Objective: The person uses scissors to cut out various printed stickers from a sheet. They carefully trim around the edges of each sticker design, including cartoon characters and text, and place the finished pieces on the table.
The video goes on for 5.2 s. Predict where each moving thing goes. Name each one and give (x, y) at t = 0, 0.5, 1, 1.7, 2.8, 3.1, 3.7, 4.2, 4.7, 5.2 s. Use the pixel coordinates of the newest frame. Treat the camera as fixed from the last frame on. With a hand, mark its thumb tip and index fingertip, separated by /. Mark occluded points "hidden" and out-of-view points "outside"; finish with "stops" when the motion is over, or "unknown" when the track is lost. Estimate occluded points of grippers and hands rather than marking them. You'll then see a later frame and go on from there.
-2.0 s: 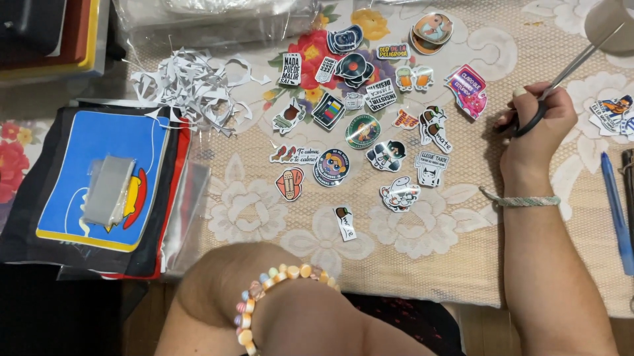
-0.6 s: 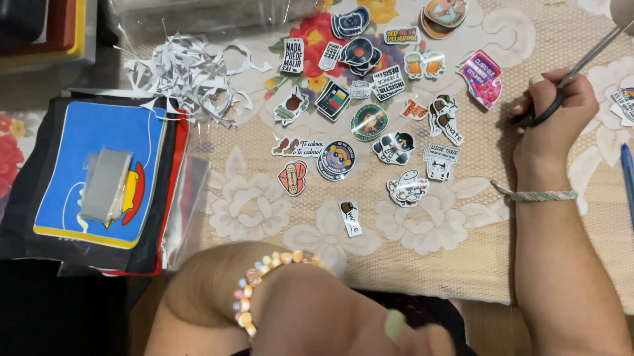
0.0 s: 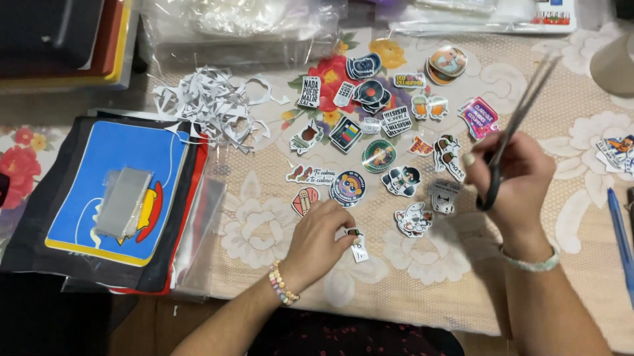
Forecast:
black-handled scissors: (509, 133) (357, 204) (322, 204) (333, 187) (342, 182) (344, 183) (342, 180) (297, 160) (285, 156) (277, 158)
white "mate" sticker: (357, 244) (317, 200) (296, 196) (302, 181) (313, 179) (314, 178) (296, 164) (253, 137) (244, 140) (234, 135)
left hand: (358, 237)/(350, 233) (314, 197)/(318, 177) (296, 185)/(296, 185) (303, 167)/(302, 168) (318, 170)/(314, 170) (316, 167)/(315, 161) (305, 152)/(307, 148) (260, 139)/(264, 152) (250, 137)/(258, 142) (239, 132)/(242, 138)
right hand: (467, 154)/(480, 149) (342, 244)/(358, 234) (307, 231)/(323, 230) (314, 211)/(329, 212) (332, 209)/(339, 210) (331, 209)/(343, 213) (330, 208)/(343, 212) (284, 186)/(292, 189) (269, 178)/(278, 177) (268, 184)/(275, 189)

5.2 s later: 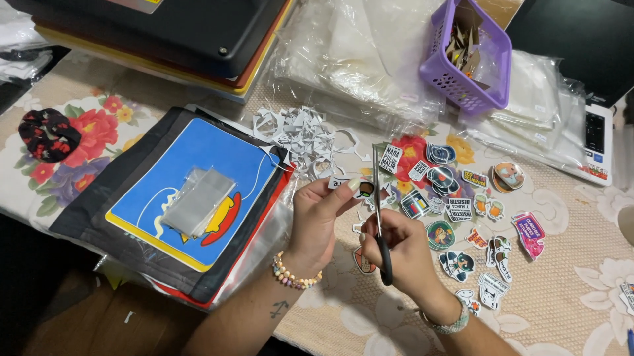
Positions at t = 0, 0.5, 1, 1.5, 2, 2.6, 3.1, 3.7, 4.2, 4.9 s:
black-handled scissors: (378, 218) (376, 216) (377, 209) (379, 222) (381, 222) (382, 221) (383, 227) stops
white "mate" sticker: (352, 187) (351, 168) (339, 168) (357, 184) (360, 188) (354, 180) (362, 198) (367, 204) (369, 205) (374, 209)
left hand: (353, 185)/(351, 190) (355, 170)/(349, 177) (348, 173)/(346, 161) (360, 191)/(350, 193) (358, 197)/(355, 192) (353, 186)/(354, 190) (357, 201)/(354, 199) (364, 208)/(363, 206) (365, 209)/(364, 207) (369, 217)/(367, 216)
right hand: (362, 238)/(367, 245) (361, 238)/(367, 245) (354, 228)/(363, 226) (355, 246)/(364, 242) (359, 242)/(372, 247) (363, 241)/(375, 243) (364, 253)/(374, 249) (369, 254)/(380, 254) stops

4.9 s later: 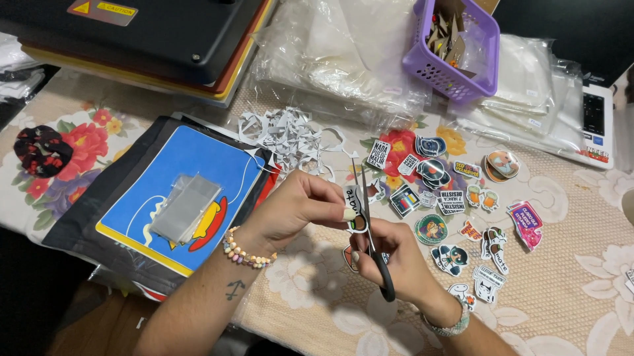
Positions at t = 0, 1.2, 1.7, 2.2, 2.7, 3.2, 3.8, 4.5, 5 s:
black-handled scissors: (369, 229) (369, 232) (369, 229) (368, 226) (368, 226) (371, 224) (359, 191) (372, 178) (397, 184)
white "mate" sticker: (356, 209) (353, 213) (356, 217) (357, 217) (359, 222) (353, 216) (332, 193) (344, 194) (351, 196)
left hand: (351, 217)/(349, 216) (350, 197)/(352, 193) (352, 200)/(353, 200) (352, 202)/(354, 201) (352, 206)/(354, 204) (349, 198)/(352, 194) (329, 175)/(334, 166) (343, 193)/(344, 163) (350, 205)/(349, 193)
right hand: (355, 254)/(365, 256) (356, 257)/(368, 262) (358, 253)/(364, 257) (360, 251)/(362, 253) (361, 253)/(366, 255) (356, 248)/(365, 252) (349, 211)/(346, 209) (344, 200)/(354, 184) (360, 203)/(376, 197)

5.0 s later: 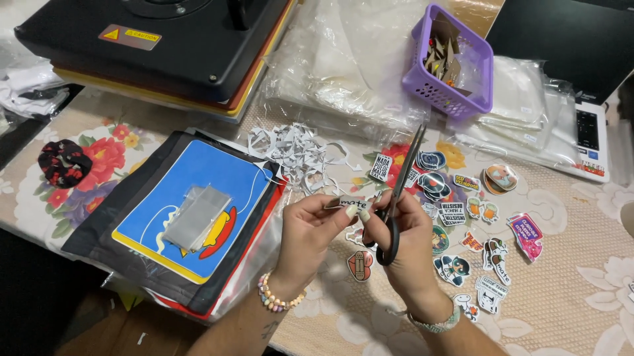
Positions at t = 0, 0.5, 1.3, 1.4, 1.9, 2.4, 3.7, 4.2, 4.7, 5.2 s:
black-handled scissors: (397, 193) (374, 241) (373, 234) (374, 234) (377, 243) (378, 244) (374, 232) (371, 233) (372, 228) (377, 227)
white "mate" sticker: (354, 205) (350, 208) (350, 208) (350, 209) (352, 206) (358, 198) (358, 196) (353, 190) (365, 199) (365, 199)
left hand: (353, 213)/(352, 202) (353, 215)/(346, 236) (357, 218)/(352, 236) (356, 216)/(352, 230) (356, 215)/(355, 216) (357, 205)/(356, 205) (354, 200)/(354, 198) (346, 197)/(348, 177) (356, 208)/(349, 176) (355, 207)/(348, 183)
right hand: (363, 211)/(378, 206) (346, 254)/(362, 258) (350, 252)/(364, 256) (352, 254)/(364, 259) (355, 261)/(370, 269) (360, 267)/(370, 274) (356, 254)/(365, 257) (355, 253)/(361, 251) (353, 250)/(365, 250) (354, 246)/(368, 246)

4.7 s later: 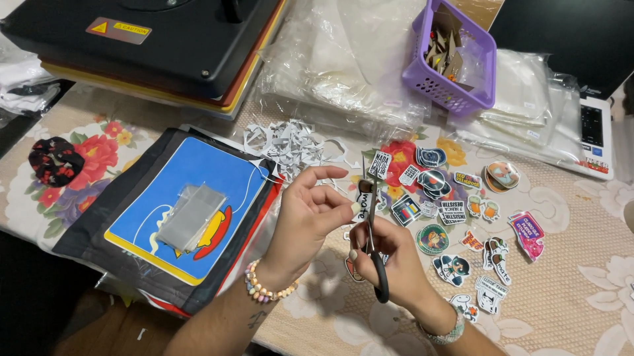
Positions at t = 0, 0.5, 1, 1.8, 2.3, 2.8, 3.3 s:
black-handled scissors: (371, 229) (376, 228) (358, 202) (401, 183) (611, 232) (533, 252) (588, 259)
white "mate" sticker: (364, 200) (364, 199) (327, 186) (347, 207) (550, 232) (499, 257) (500, 258)
thin white paper trimming: hidden hidden hidden (345, 233) (355, 204) (339, 186) (339, 183)
left hand: (355, 209)/(347, 176) (354, 208)/(346, 183) (324, 193)/(323, 187) (348, 212)/(343, 213) (356, 201)/(357, 197) (337, 193)/(337, 187) (333, 190)/(332, 181)
right hand: (352, 252)/(363, 251) (353, 248)/(367, 248) (361, 235)/(366, 207) (367, 216)/(380, 198) (550, 236)/(570, 235) (508, 264)/(518, 258) (560, 270)/(589, 247)

